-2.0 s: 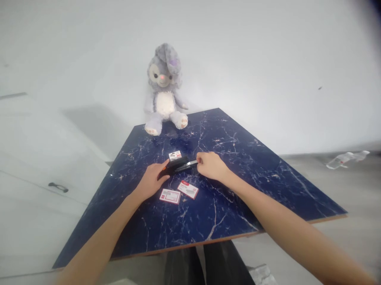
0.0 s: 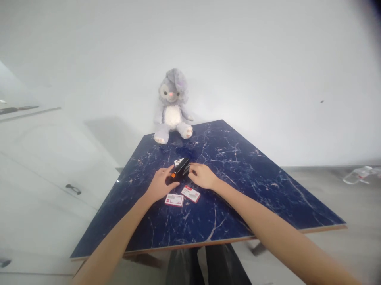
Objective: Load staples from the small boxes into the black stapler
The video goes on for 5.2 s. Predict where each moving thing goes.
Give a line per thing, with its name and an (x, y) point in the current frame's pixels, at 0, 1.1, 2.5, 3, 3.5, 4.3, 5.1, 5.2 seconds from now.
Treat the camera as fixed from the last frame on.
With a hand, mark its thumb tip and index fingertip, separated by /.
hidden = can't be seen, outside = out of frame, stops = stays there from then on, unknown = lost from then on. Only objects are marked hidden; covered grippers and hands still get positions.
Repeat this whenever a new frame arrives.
black stapler: (181, 169) (190, 171) stops
red and white staple box: (190, 193) (184, 183) (186, 187) stops
red-bordered staple box: (174, 199) (174, 199) (175, 179) (184, 181) (181, 184) stops
red and white staple box: hidden (161, 177) (161, 177) (161, 177) (160, 179) (183, 179) stops
left hand: (176, 181)/(173, 166) (184, 191)/(185, 179) (177, 192)/(176, 181) (188, 191)/(186, 178) (160, 182)/(169, 173) (182, 193)/(184, 175) (187, 191)/(184, 170) (184, 187)/(181, 168)
right hand: (190, 173)/(192, 177) (196, 167)/(192, 167) (196, 170)/(194, 171) stops

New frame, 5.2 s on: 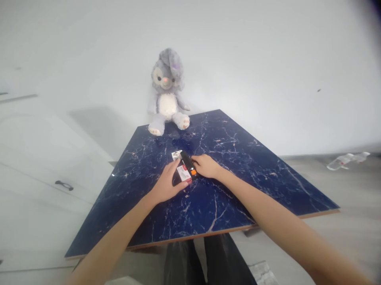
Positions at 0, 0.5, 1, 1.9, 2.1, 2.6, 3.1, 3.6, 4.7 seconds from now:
black stapler: (188, 163) (187, 164) (188, 163) (188, 165) (190, 165) (201, 149) (236, 131) (236, 136) (232, 134)
red and white staple box: (188, 181) (188, 181) (188, 181) (186, 182) (187, 180) (206, 165) (219, 155) (230, 147) (230, 147)
red-bordered staple box: (183, 179) (183, 179) (183, 179) (184, 179) (185, 178) (205, 162) (219, 152) (229, 144) (229, 144)
small white staple box with black print: (177, 155) (176, 158) (178, 163) (179, 160) (180, 161) (192, 152) (222, 133) (221, 136) (221, 136)
red and white staple box: (183, 173) (183, 174) (183, 174) (183, 173) (183, 172) (198, 161) (227, 139) stops
left hand: (183, 181)/(180, 161) (177, 161)/(178, 156) (174, 160)/(178, 163) (187, 189)/(176, 155) (188, 185)/(176, 154) (203, 171)/(190, 147) (234, 152)/(221, 129) (149, 151)/(140, 148) (172, 171)/(177, 167)
right hand: (195, 163)/(191, 165) (195, 165)/(193, 168) (196, 165)/(194, 168) (195, 164)/(190, 164) (196, 161)/(190, 156) (202, 153)/(203, 150) (236, 136)/(236, 135) (255, 135)/(247, 140) (241, 140)/(238, 135)

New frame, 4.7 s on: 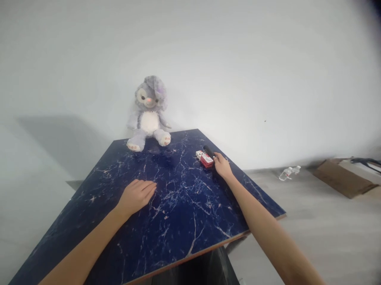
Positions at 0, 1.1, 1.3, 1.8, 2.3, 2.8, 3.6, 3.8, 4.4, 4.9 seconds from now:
black stapler: (210, 153) (208, 154) (208, 153) (188, 157) (124, 171) (124, 175) (131, 172) stops
small white staple box with black print: (199, 154) (199, 156) (199, 155) (181, 159) (123, 167) (127, 165) stops
red and white staple box: (206, 158) (204, 161) (205, 160) (185, 165) (117, 175) (115, 174) (118, 171) stops
left hand: (152, 190)/(157, 186) (149, 185)/(151, 171) (150, 186)/(153, 173) (155, 189)/(155, 176) (127, 184)/(116, 171) (119, 186)/(114, 172) (120, 178)/(120, 175) (120, 179)/(120, 176) (128, 182)/(124, 172) (126, 181)/(120, 170)
right hand: (216, 158)/(214, 154) (208, 162)/(208, 157) (211, 158)/(215, 152) (190, 162)/(190, 162) (129, 172)/(130, 175) (139, 182)/(137, 177) (140, 179)/(140, 165) (145, 176)/(142, 164) (141, 177)/(143, 177) (154, 174)/(154, 167)

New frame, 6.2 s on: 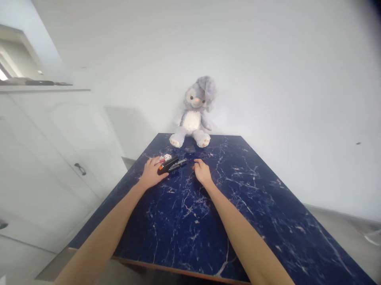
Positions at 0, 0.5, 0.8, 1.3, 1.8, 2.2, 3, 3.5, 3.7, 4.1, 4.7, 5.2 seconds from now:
red and white staple box: (160, 162) (160, 162) (160, 162) (160, 162) (158, 161) (156, 160) (170, 172) (171, 176) (171, 172) (174, 175) stops
silver strip of staples: hidden hidden hidden hidden hidden hidden (183, 179) (182, 179) (182, 180) (191, 173) (185, 173) hidden
left hand: (167, 172)/(163, 164) (167, 173)/(164, 165) (167, 172)/(164, 164) (166, 172)/(164, 162) (156, 165)/(156, 159) (153, 163)/(152, 160) (166, 169)/(166, 160) (174, 174)/(175, 171) (165, 173)/(174, 167) (171, 177)/(176, 170) (173, 175)/(172, 172) (173, 174)/(172, 172)
right hand: (197, 164)/(194, 160) (186, 163)/(186, 159) (178, 169)/(177, 164) (177, 171)/(174, 164) (180, 175)/(177, 172) (177, 182)/(173, 179) (180, 181)/(179, 178) (177, 183)/(177, 174) (178, 180)/(178, 176) (190, 173)/(189, 170) (186, 174)/(185, 172) (187, 173)/(187, 171)

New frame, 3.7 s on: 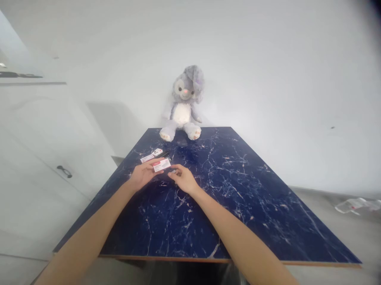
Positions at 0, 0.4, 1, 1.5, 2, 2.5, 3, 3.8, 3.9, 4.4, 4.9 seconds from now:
red and white staple box: (162, 165) (166, 168) (165, 168) (165, 168) (166, 166) (168, 168) (169, 169) (173, 171) (175, 171) (174, 171) (168, 172)
silver strip of staples: (173, 172) (183, 165) (176, 165) hidden hidden hidden hidden hidden hidden hidden hidden
left hand: (155, 166)/(164, 159) (161, 170)/(167, 162) (164, 167)/(163, 165) (164, 167)/(163, 165) (164, 165)/(163, 164) (165, 168)/(164, 165) (167, 169)/(166, 166) (166, 175)/(171, 167) (168, 176)/(171, 168) (169, 177)/(171, 164) (168, 173)/(171, 165)
right hand: (170, 173)/(170, 168) (182, 165)/(181, 162) (177, 165)/(176, 164) (178, 165)/(178, 163) (181, 162)/(178, 163) (179, 163)/(177, 163) (182, 162)/(178, 163) (182, 164)/(177, 166) (181, 165)/(177, 166) (176, 168)/(174, 167) (166, 181)/(170, 171)

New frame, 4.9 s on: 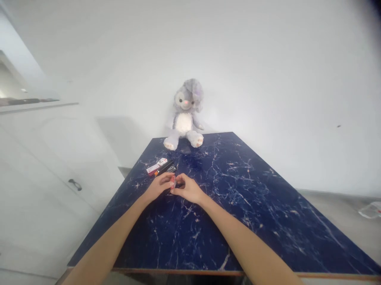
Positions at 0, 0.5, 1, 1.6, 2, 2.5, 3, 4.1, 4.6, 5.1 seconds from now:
black stapler: (166, 168) (166, 168) (166, 168) (166, 168) (185, 185) (190, 180) (192, 180) (196, 179) hidden hidden
red-bordered staple box: (153, 169) (152, 168) (156, 175) (185, 213) stops
small white staple box with black print: (162, 162) (162, 162) (162, 162) (169, 157) (190, 174) stops
red and white staple box: (173, 182) (173, 178) (173, 175) (196, 193) (196, 193) (196, 193) (196, 193) (206, 185) (202, 185) (198, 184)
left hand: (174, 183)/(176, 175) (152, 172)/(152, 167) (158, 175)/(157, 172) (169, 159)/(170, 158) (184, 177)/(188, 178) (179, 173)/(185, 171) (189, 182)/(190, 171) (186, 186)/(190, 182) (192, 183)/(197, 177) (190, 182)/(192, 180)
right hand: (172, 191)/(175, 181) (174, 185)/(178, 179) (175, 180)/(178, 174) (185, 174)/(186, 164) (201, 174)/(196, 171) (196, 187)/(198, 186) (197, 187)/(200, 186) (206, 193)/(204, 177) stops

